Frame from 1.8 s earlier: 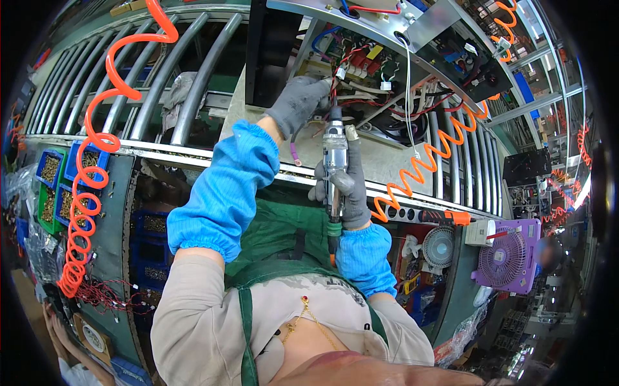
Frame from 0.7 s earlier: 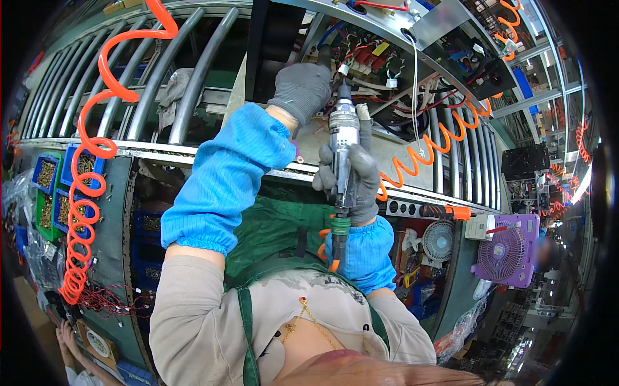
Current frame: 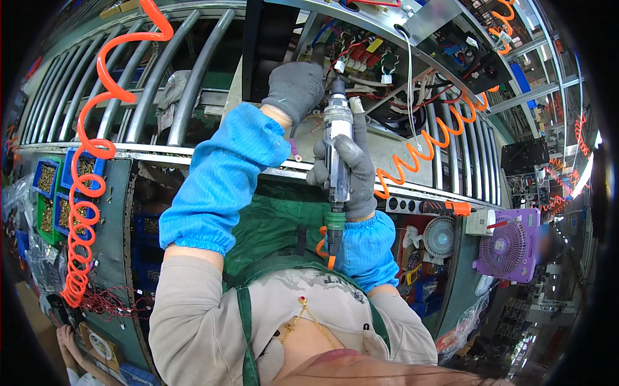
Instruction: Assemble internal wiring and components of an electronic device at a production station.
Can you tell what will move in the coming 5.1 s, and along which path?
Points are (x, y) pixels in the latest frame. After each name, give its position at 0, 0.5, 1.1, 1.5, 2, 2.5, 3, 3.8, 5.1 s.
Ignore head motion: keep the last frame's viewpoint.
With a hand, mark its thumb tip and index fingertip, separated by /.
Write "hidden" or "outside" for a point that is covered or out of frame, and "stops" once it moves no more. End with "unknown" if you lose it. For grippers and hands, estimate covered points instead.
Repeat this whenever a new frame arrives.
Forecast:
silver pneumatic screwdriver: (338, 138) (334, 195) (323, 204) (323, 204) (322, 205) (325, 201) (335, 205) stops
orange coiled screwdriver air hose: (428, 142) (434, 163) stops
black cable with purple terminal: (294, 149) (294, 137) (297, 146) (296, 147) (295, 147) (298, 142) (301, 136) stops
twisted red and black wire: (339, 53) (321, 78) (321, 78) (321, 78) (321, 78) (322, 70) (295, 72) (311, 70) (311, 70)
left hand: (317, 81)/(310, 83) (283, 130)/(288, 126) (292, 114)/(295, 122) (290, 116)/(294, 119) (288, 115)/(292, 123) (318, 108)/(318, 91) (283, 110)/(281, 100) (288, 117)/(287, 114) (291, 111)/(287, 105)
right hand: (346, 140)/(353, 105) (337, 211)/(340, 166) (325, 223)/(323, 180) (324, 224)/(321, 182) (323, 226)/(320, 182) (325, 222)/(323, 182) (335, 225)/(340, 183) (338, 228)/(340, 187) (338, 232)/(336, 190)

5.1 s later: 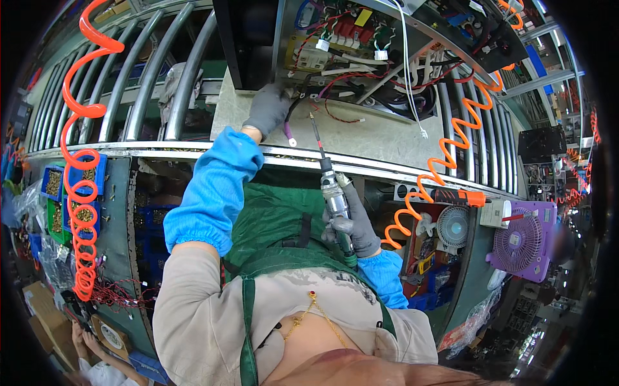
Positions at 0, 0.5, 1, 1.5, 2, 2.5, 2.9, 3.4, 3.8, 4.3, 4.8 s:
silver pneumatic screwdriver: (335, 199) (336, 198) (328, 183) (323, 182) (324, 181) (321, 167) (314, 145) (308, 144) (307, 140) (323, 158) (314, 200)
orange coiled screwdriver air hose: (448, 152) (448, 152) (445, 148) (444, 147) (443, 148) (439, 142) (435, 134) (434, 137) (419, 137) (426, 154) (438, 189)
left hand: (290, 95)/(285, 89) (286, 96)/(288, 96) (291, 94)/(291, 99) (285, 96)/(289, 95) (294, 97)/(292, 101) (295, 85)/(295, 78) (297, 69)/(299, 57) (299, 64)/(299, 56) (305, 65)/(305, 62) (188, 207)/(194, 183) (68, 203)/(66, 201)
right hand: (336, 225)/(338, 178) (337, 225)/(337, 179) (325, 209)/(328, 163) (320, 208)/(323, 163) (320, 207)/(324, 163) (318, 183)/(322, 141) (306, 153)/(317, 116) (302, 146)/(315, 111) (300, 144)/(312, 113) (320, 154)/(326, 121) (309, 209)/(323, 170)

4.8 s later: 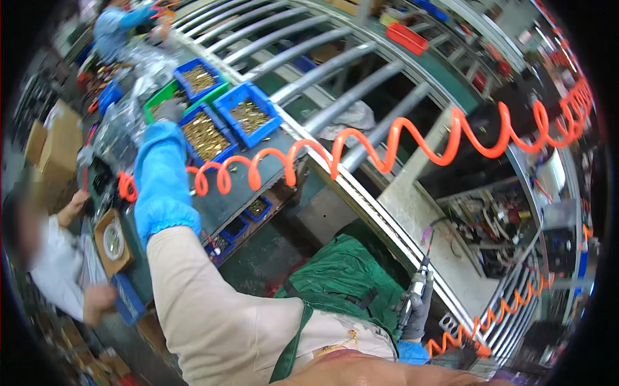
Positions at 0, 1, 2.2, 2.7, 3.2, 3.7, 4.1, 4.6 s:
silver pneumatic screwdriver: (417, 288) (425, 291) (429, 300) (428, 300) (438, 297) (438, 293) (437, 299) (434, 300)
orange coiled screwdriver air hose: (493, 316) (499, 309) (507, 302) (506, 298) (510, 292) (505, 289) (506, 292) (503, 295)
black cable with purple terminal: (429, 229) (429, 229) (429, 229) (429, 229) (455, 217) (473, 226) (469, 242) (469, 242)
yellow ground wire: hidden hidden hidden hidden hidden hidden (441, 217) (450, 231)
left hand: (172, 111)/(169, 106) (109, 73)/(109, 64) (437, 218)/(436, 218) (441, 228)/(440, 231) (443, 216)/(439, 221) (443, 213)/(441, 208) (433, 217)/(426, 210) (442, 243)/(437, 247)
right hand: (416, 293)/(430, 270) (415, 303)/(432, 277) (417, 317)/(435, 286) (424, 319)/(432, 286) (434, 314)/(444, 285) (435, 309)/(443, 283) (435, 315)/(442, 288) (433, 316)/(439, 288)

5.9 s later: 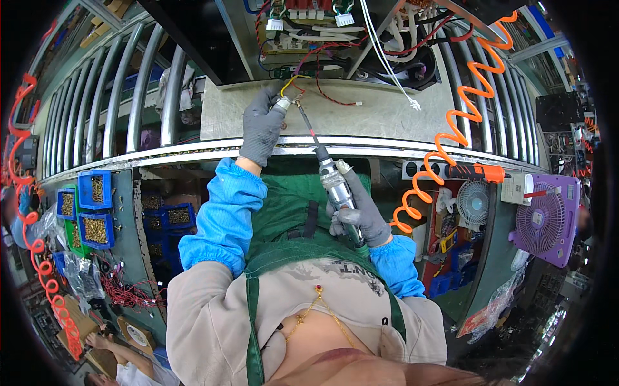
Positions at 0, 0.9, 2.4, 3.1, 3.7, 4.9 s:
silver pneumatic screwdriver: (337, 188) (322, 134) (313, 130) (305, 129) (304, 125) (393, 180)
orange coiled screwdriver air hose: (455, 121) (445, 105) (430, 102) (436, 109) (434, 103) (458, 117)
yellow ground wire: (291, 82) (303, 62) (308, 66) (302, 63) hidden (300, 60)
left hand: (287, 100)/(287, 92) (281, 52)/(284, 41) (296, 56)/(290, 50) (292, 46)/(289, 41) (293, 47)/(289, 40) (373, 80)/(379, 82)
right hand: (341, 217)/(339, 164) (315, 156)/(323, 109) (315, 136)/(318, 98) (299, 137)/(312, 103) (297, 134)/(308, 103) (384, 211)/(402, 158)

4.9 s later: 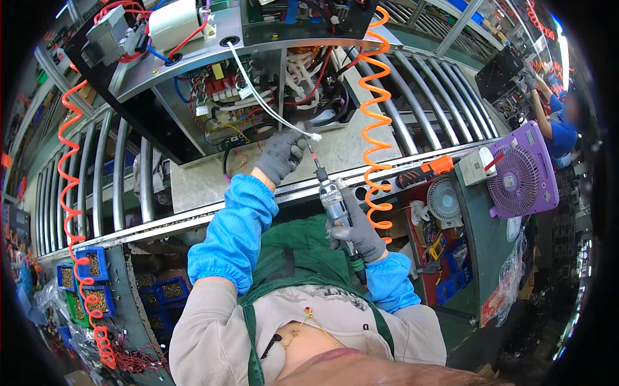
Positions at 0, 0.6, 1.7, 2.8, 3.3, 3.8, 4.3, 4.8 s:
silver pneumatic screwdriver: (335, 207) (346, 200) (402, 112) (415, 96) (428, 79) (424, 78) (382, 166) (379, 167)
orange coiled screwdriver air hose: (373, 130) (373, 102) (388, 37) (389, 77) (404, 102) (397, 98) (387, 70) (382, 65)
white wire with connector: (260, 100) (260, 100) (287, 73) (278, 94) (248, 111) stops
left hand: (298, 129)/(304, 129) (307, 114)/(315, 116) (348, 19)/(331, 4) (352, 51)/(357, 50) (322, 80)/(330, 78) (322, 74)/(332, 74) (309, 55)/(321, 59) (318, 55)/(329, 65)
right hand: (334, 234)/(339, 185) (347, 230)/(349, 181) (408, 140)/(398, 81) (411, 115)/(400, 62) (424, 76)/(405, 41) (420, 88)/(408, 41) (376, 202)/(377, 131) (392, 209)/(378, 140)

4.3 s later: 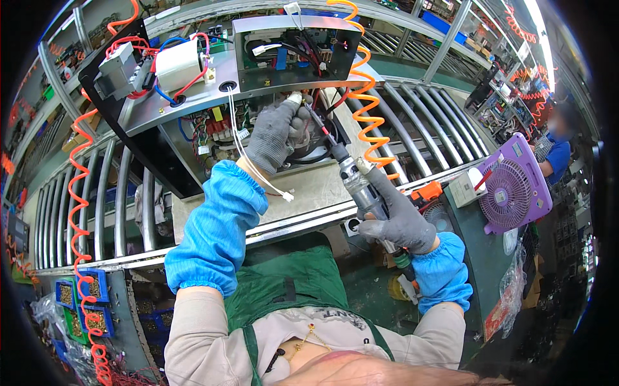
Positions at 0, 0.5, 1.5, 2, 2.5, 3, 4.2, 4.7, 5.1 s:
silver pneumatic screwdriver: (366, 198) (363, 199) (404, 178) (379, 162) (382, 148) (371, 144) (377, 137) (338, 241) (304, 206)
orange coiled screwdriver air hose: (366, 108) (361, 104) (366, 130) (361, 97) (362, 88) (361, 84) (368, 177) (374, 133) (366, 136)
thick red cable: (337, 103) (337, 103) (345, 84) (339, 101) (342, 96) (342, 94) (332, 107) (328, 128) (328, 128)
white wire with connector: (242, 154) (242, 154) (285, 114) (279, 128) (279, 133) (280, 131) (278, 113) (262, 138) (262, 138)
left hand: (296, 98)/(307, 101) (303, 99)/(314, 107) (333, 73)/(330, 69) (324, 75)/(324, 72) (332, 90)/(321, 80) (331, 89)/(321, 80) (329, 83)/(324, 77) (252, 215)/(256, 208) (219, 208)/(238, 205)
right hand: (362, 231)/(360, 166) (376, 236)/(361, 173) (411, 214)/(412, 151) (385, 191)/(378, 137) (380, 164)/(374, 114) (364, 166)/(366, 118) (383, 133)/(368, 105) (333, 252)/(328, 230) (309, 217)/(303, 197)

